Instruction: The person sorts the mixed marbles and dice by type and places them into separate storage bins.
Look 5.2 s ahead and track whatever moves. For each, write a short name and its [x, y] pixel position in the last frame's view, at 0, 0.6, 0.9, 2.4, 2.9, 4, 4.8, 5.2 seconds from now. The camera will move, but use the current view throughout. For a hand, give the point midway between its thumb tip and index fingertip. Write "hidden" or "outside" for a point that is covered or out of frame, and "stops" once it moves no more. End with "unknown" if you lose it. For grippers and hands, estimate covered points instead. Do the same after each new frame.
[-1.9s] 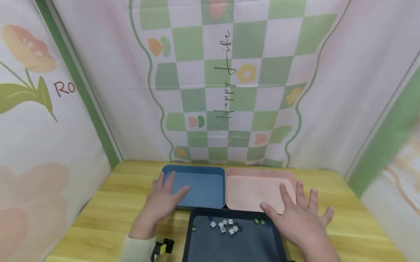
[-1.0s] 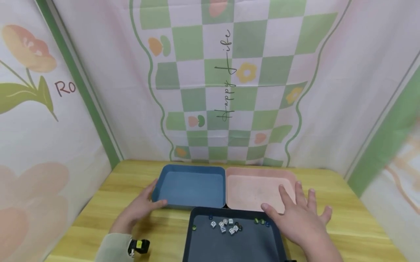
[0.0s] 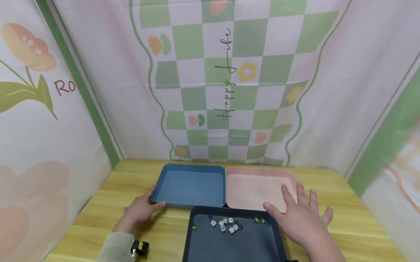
white die: [232, 230] [232, 230] [232, 230] [232, 230] [232, 230] [231, 228] [227, 212] [221, 189]
right hand: [284, 194] [281, 194] [275, 194] [239, 232] [238, 233] [239, 230] [235, 212] [230, 189]

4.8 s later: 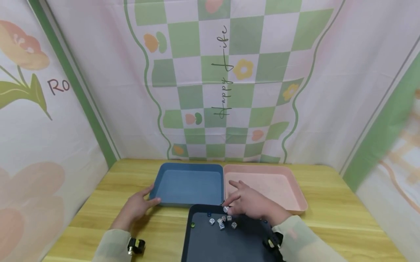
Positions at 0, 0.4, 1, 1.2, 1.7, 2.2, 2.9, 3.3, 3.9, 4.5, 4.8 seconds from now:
white die: [226, 210] [219, 187] [214, 179] [213, 180] [212, 187] [211, 195] stops
right hand: [234, 209] [228, 187] [221, 179] [220, 180] [219, 179] [222, 176] [227, 177] [231, 185] [236, 202] [237, 216] [237, 219]

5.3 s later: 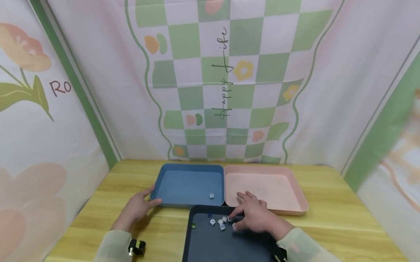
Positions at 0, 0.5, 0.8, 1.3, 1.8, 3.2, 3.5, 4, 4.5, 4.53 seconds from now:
white die: [235, 225] [235, 225] [235, 225] [234, 226] [233, 227] [227, 195] [222, 184] [216, 179] stops
right hand: [240, 224] [243, 226] [243, 228] [242, 228] [242, 228] [235, 196] [230, 184] [224, 179] stops

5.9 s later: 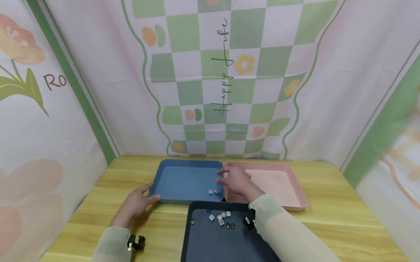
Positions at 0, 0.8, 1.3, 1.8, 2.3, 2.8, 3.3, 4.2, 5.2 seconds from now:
right hand: [226, 177] [229, 180] [229, 201] [229, 214] [229, 218] [229, 218] [230, 222] stops

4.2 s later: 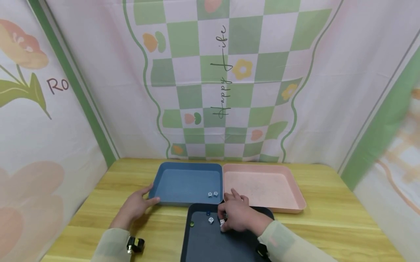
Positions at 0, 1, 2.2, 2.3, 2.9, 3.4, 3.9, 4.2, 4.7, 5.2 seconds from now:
white die: [222, 229] [219, 228] [218, 224] [218, 224] [217, 217] [218, 200] [217, 186] [218, 178] [216, 178] [214, 178]
right hand: [230, 226] [229, 227] [225, 227] [226, 227] [225, 218] [226, 200] [224, 187] [225, 179] [224, 177] [221, 179]

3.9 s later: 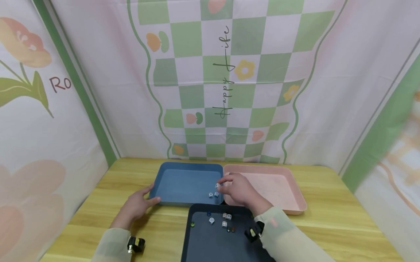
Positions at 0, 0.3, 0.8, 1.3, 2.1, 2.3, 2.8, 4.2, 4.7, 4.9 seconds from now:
white die: [218, 186] [219, 178] [217, 178] [215, 178] [212, 179] [210, 187] stops
right hand: [225, 187] [226, 179] [225, 178] [222, 179] [220, 180] [220, 174] [223, 173] [223, 180] [221, 188] [220, 195]

